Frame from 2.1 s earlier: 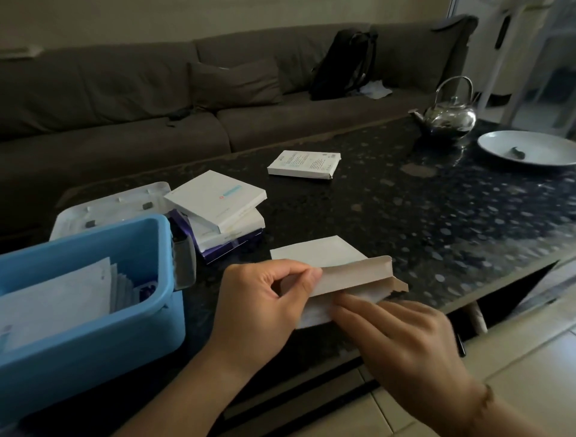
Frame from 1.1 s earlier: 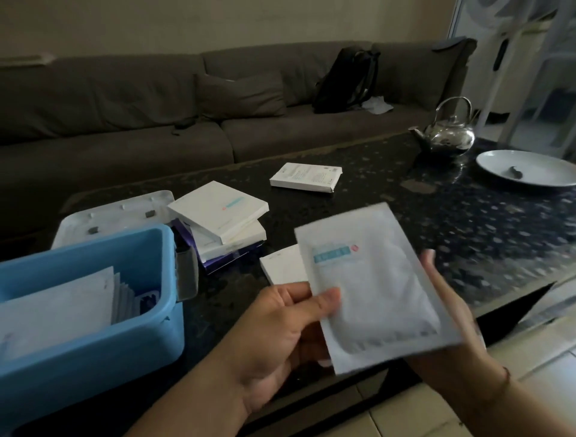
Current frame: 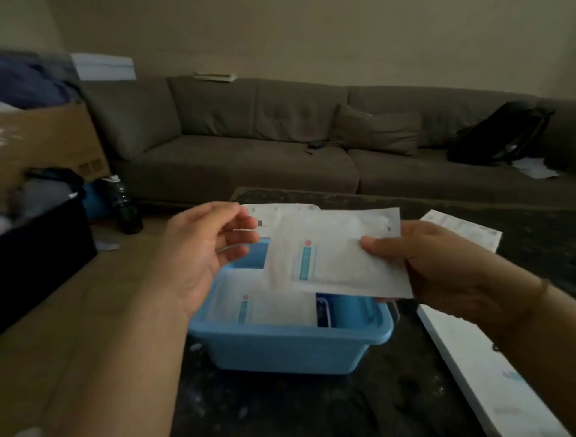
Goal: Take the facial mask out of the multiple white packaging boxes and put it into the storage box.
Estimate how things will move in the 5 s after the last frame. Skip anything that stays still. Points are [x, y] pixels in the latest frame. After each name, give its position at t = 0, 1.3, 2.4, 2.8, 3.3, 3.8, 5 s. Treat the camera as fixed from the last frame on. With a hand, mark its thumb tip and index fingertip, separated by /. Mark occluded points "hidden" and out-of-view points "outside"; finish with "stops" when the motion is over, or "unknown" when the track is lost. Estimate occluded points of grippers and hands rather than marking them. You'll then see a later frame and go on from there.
white mask packaging box: [491, 374] [491, 374] outside [569, 336] [570, 340] [556, 339] [521, 337]
white facial mask sachet: [337, 253] [281, 301] [274, 298] stops
left hand: [237, 203]/[251, 214] [241, 298]/[264, 260] outside [531, 302]/[551, 289] [530, 304]/[546, 297] [520, 299]/[528, 290] [522, 306]/[526, 295]
right hand: [358, 241]/[352, 238] [306, 325]/[285, 276] outside outside outside outside [521, 328]/[521, 303]

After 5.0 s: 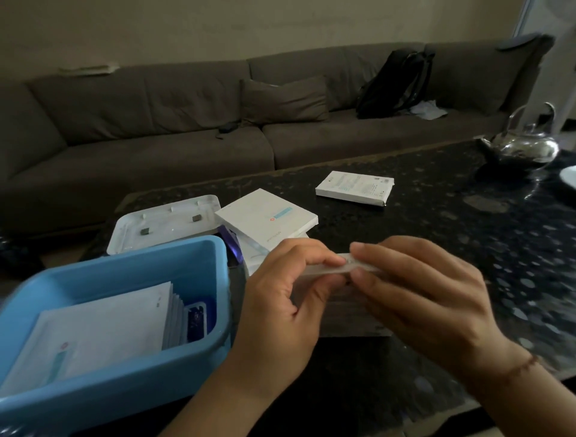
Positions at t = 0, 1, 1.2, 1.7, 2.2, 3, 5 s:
white mask packaging box: [344, 302] hidden hidden [267, 220] stops
white mask packaging box: [356, 187] [356, 187] [356, 187] hidden hidden [410, 328] hidden

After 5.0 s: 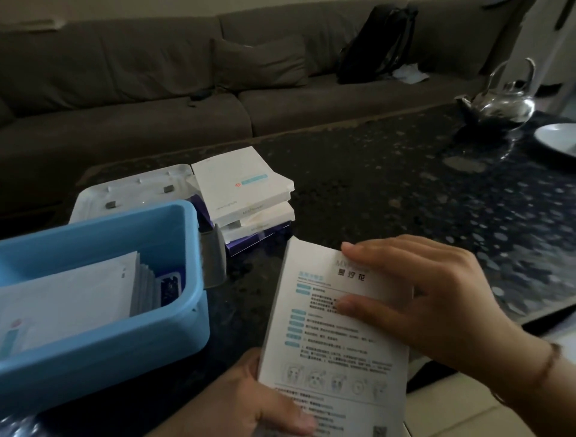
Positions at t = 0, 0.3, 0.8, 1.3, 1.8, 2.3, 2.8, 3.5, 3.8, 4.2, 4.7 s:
white mask packaging box: hidden [332, 337] [332, 337] [332, 341] [327, 340] [326, 333] [342, 331] [330, 333] [331, 336] [323, 338] [336, 326]

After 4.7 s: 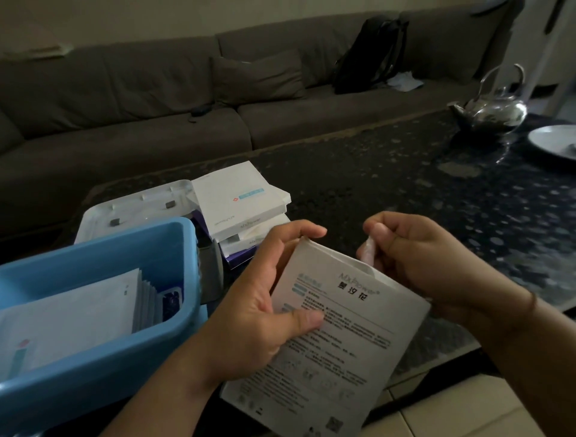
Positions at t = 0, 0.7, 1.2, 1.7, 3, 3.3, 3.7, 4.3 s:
white mask packaging box: [328, 338] [327, 254] [321, 256] [319, 256] [354, 266] [354, 263] [353, 265] [358, 269]
left hand: [323, 312]/[324, 236] [320, 239]/[316, 218] [318, 226]/[318, 214] [295, 197]/[297, 215] [319, 293]/[342, 280] [318, 293]/[348, 264] [318, 293]/[353, 264] [333, 302]/[367, 271]
right hand: [365, 224]/[348, 244] [368, 233]/[358, 207] [345, 226]/[345, 213] [350, 251]/[340, 194] [424, 290]/[424, 271] [380, 311]/[368, 290] [364, 309]/[357, 282] [380, 320]/[364, 300]

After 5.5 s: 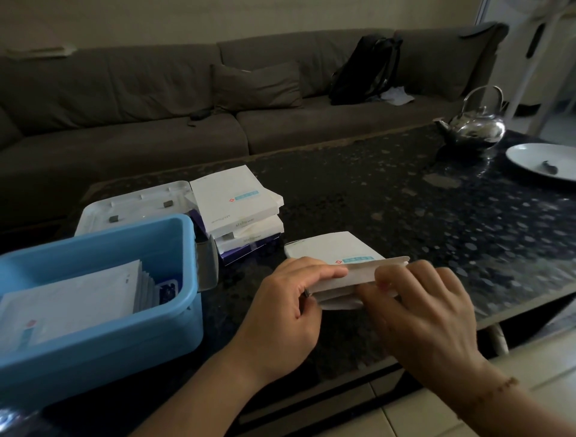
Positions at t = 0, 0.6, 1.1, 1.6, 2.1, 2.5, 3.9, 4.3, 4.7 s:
white mask packaging box: [340, 264] [343, 282] [314, 311] [314, 311] [314, 311] [314, 311] [314, 311] [343, 287] [342, 268]
white facial mask sachet: hidden [465, 372] [413, 308] [138, 235] [66, 245] [72, 252] [68, 305] stops
left hand: [312, 293]/[348, 265] [333, 335]/[355, 334] [327, 306]/[349, 286] [3, 208]/[33, 198] outside outside [267, 368]/[278, 356] [329, 348]/[336, 328] [326, 295]/[328, 293]
right hand: [373, 284]/[368, 281] [463, 308]/[481, 323] unknown

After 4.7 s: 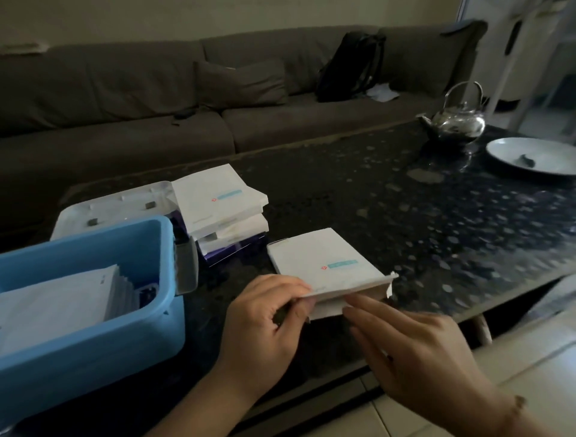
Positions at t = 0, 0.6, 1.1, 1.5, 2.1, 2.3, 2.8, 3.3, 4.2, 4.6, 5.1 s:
white mask packaging box: [326, 266] [322, 264] [325, 263] [321, 271] [312, 298] [312, 298] [312, 298] [312, 298] [312, 298] [328, 293] [323, 264]
white facial mask sachet: hidden hidden hidden [346, 335] [206, 296] [70, 222] outside [23, 308] [24, 317] stops
left hand: [309, 294]/[311, 291] [295, 271]/[302, 273] [302, 275]/[304, 275] [299, 301]/[302, 300] [143, 235]/[188, 255] outside/[49, 193] outside outside [145, 290]/[143, 295] [320, 368]/[319, 336] [311, 278]/[313, 278]
right hand: [354, 331]/[343, 315] [328, 310]/[321, 292] [340, 312]/[328, 288] [391, 345]/[369, 338] [179, 169]/[175, 148] [150, 178]/[138, 192] [68, 204]/[60, 200] [61, 262]/[53, 257] [201, 207]/[186, 185] [381, 274]/[374, 266] [330, 330]/[322, 306]

